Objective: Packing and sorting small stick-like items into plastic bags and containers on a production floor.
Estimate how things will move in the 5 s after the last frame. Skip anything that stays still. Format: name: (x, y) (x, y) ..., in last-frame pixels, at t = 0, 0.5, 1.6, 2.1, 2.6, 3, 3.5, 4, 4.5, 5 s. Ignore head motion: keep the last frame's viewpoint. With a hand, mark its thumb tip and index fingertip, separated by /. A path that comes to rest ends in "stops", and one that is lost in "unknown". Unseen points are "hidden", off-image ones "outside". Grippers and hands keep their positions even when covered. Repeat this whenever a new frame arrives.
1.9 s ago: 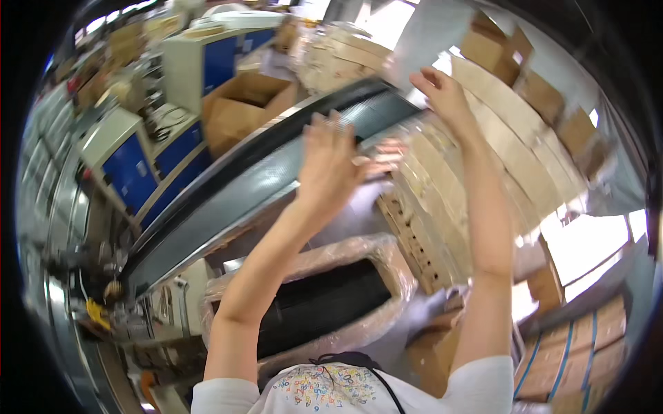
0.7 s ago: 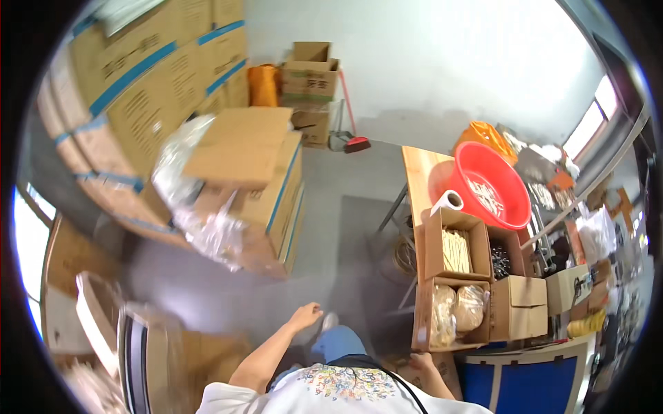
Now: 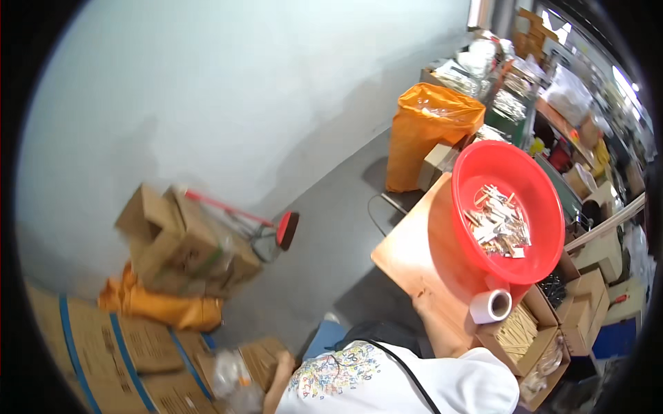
bundle of wrapped chopstick packets: hidden hidden (517, 100) (517, 100) (517, 100) (516, 100) (518, 91) (527, 50) (506, 25) (508, 21)
left hand: (280, 338)/(282, 340) (269, 193)/(268, 198) (481, 60)/(481, 64) (520, 82)/(520, 83) (515, 100)/(515, 104) (514, 105)/(516, 108) (516, 96)/(516, 103) (533, 53)/(531, 62) (511, 29)/(512, 38) (512, 22)/(515, 31)
right hand: (409, 291)/(421, 286) (392, 196)/(400, 203) (477, 55)/(480, 60) (505, 75)/(506, 81) (509, 115)/(507, 126) (516, 113)/(516, 124) (520, 98)/(514, 108) (533, 57)/(534, 62) (511, 31)/(512, 34) (514, 27)/(514, 29)

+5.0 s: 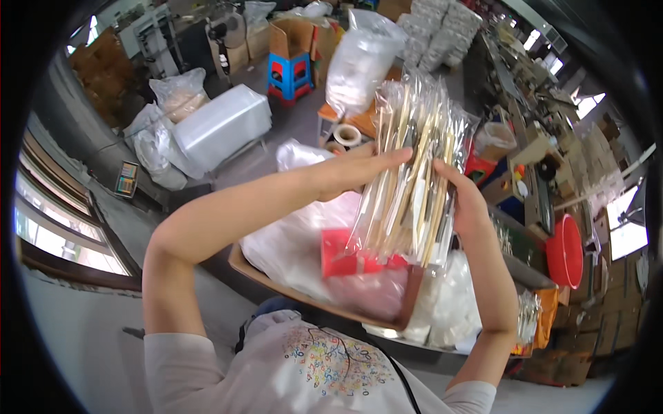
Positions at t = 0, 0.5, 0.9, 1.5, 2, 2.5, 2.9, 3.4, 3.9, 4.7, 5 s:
bundle of wrapped chopstick packets: (411, 174) (282, 100) (257, 85) (268, 74) (312, 23) (365, 18) (401, 26) (450, 56) (493, 99) (507, 139) (516, 142)
left hand: (411, 148)/(405, 152) (288, 92)/(304, 100) (264, 82)/(277, 98) (259, 93)/(263, 102) (306, 35)/(308, 41) (357, 25)/(358, 28) (393, 30)/(393, 34) (446, 57)/(446, 63) (486, 103)/(488, 113) (500, 143)/(505, 140) (504, 196)/(512, 201)
right hand: (439, 162)/(422, 160) (329, 108)/(321, 108) (299, 93)/(289, 98) (284, 86)/(284, 97) (325, 33)/(320, 43) (374, 30)/(368, 35) (403, 35)/(400, 40) (443, 66)/(441, 71) (490, 110)/(487, 114) (498, 144)/(498, 155) (449, 218)/(444, 221)

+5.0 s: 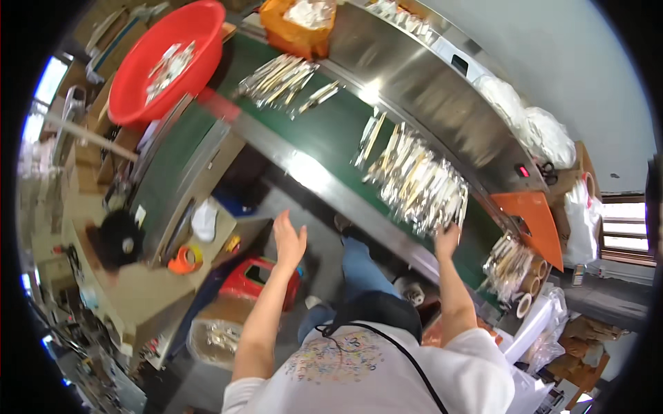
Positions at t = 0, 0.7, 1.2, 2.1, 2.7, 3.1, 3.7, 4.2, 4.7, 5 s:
bundle of wrapped chopstick packets: (417, 181) (417, 181) (417, 181) (417, 181) (429, 189) (423, 217) (366, 178) (175, 348) (178, 391) (187, 384)
wrapped chopstick packet: (370, 137) (380, 122) (330, 80) hidden hidden hidden hidden hidden hidden hidden
left hand: (301, 227)/(286, 209) (373, 152)/(360, 147) (313, 110)/(304, 105) (322, 113)/(318, 97) (397, 164)/(379, 140) (434, 210)/(415, 201) (380, 170)/(355, 168) (187, 345)/(174, 333) (195, 368)/(191, 378) (186, 363)/(194, 369)
right hand: (439, 225)/(449, 224) (437, 162)/(435, 164) (453, 35)/(450, 38) (509, 44)/(503, 45) (466, 215)/(472, 216) (434, 214)/(429, 216) (381, 151)/(366, 160) (166, 332)/(160, 311) (185, 383)/(173, 372) (188, 379)/(177, 369)

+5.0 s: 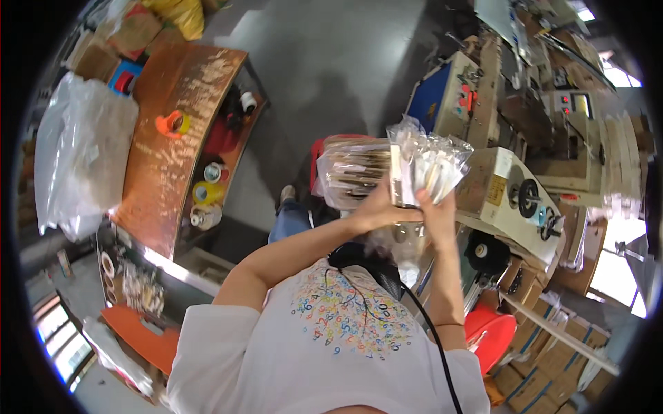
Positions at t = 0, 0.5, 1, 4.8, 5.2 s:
bundle of wrapped chopstick packets: (423, 176) (361, 181) (356, 177) (363, 174) (363, 174)
left hand: (417, 213)/(412, 172) (369, 183)/(366, 182) (371, 185)/(369, 182) (299, 143)/(304, 155) (291, 159)/(288, 167)
right hand: (418, 189)/(435, 168) (344, 160)/(356, 165) (354, 157)/(357, 148) (375, 187)/(372, 174) (373, 309)/(372, 307)

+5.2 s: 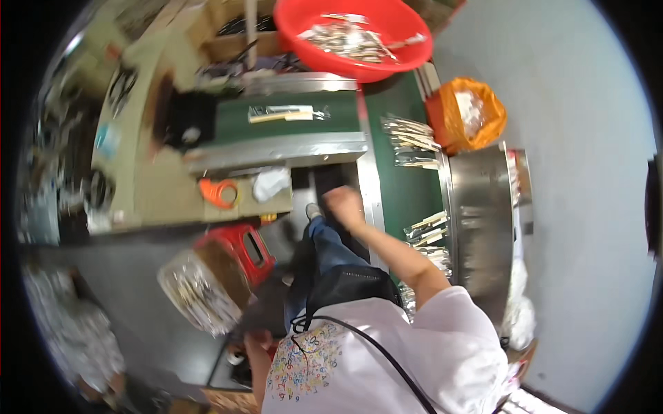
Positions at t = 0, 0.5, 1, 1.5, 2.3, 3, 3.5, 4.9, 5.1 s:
small clear plastic liner bag: (199, 294) (199, 294) (199, 294) (199, 294) (199, 294) (204, 298) (200, 309) outside outside
wrapped chopstick packet: (417, 162) (430, 143) (450, 83) hidden hidden hidden hidden hidden hidden
left hand: (245, 335)/(252, 334) (356, 181)/(346, 160) (410, 82)/(405, 76) (354, 116)/(357, 107) (262, 342)/(263, 334) (239, 302)/(239, 301) (228, 322)/(229, 309) outside outside
right hand: (330, 206)/(329, 206) (431, 162)/(428, 163) (487, 124)/(484, 124) (528, 176)/(523, 181) (250, 276)/(228, 259) (226, 292)/(205, 300) (224, 294)/(196, 299) outside outside

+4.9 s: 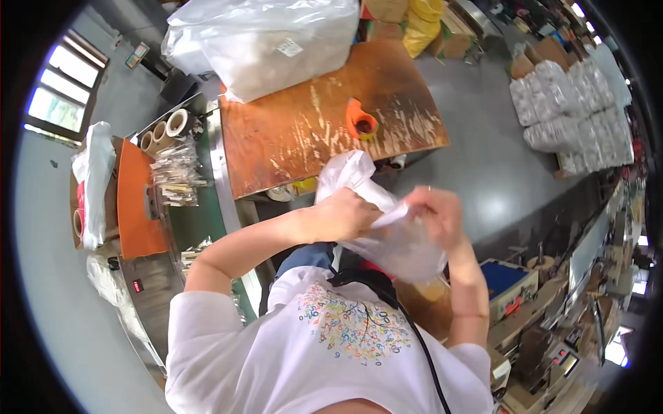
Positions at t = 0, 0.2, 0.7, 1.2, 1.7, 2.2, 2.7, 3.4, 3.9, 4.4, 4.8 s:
small clear plastic liner bag: (381, 219) (305, 121) (264, 101) (279, 101) (296, 111) (295, 114) (285, 114) (313, 120) (329, 97) outside (191, 14)
orange tape dispenser: (360, 121) (360, 121) (360, 121) (349, 59) (258, 136) (354, 35) (395, 91) (381, 101) stops
left hand: (378, 238)/(372, 221) (316, 154)/(304, 151) (234, 120)/(237, 126) (282, 116)/(291, 126) (306, 109)/(318, 106) (307, 122)/(313, 119) (287, 132)/(293, 133) (324, 138)/(299, 156) (235, 57)/(222, 82) (203, 32)/(204, 29) (205, 29)/(203, 33)
right hand: (412, 205)/(406, 204) (337, 95)/(334, 81) (352, 139)/(368, 137) (350, 64)/(350, 70) (248, 146)/(259, 135) (351, 36)/(358, 31) (390, 104)/(396, 97) (333, 139)/(342, 146) (349, 104)/(353, 101) (377, 7)/outside (242, 3)/(227, 1)

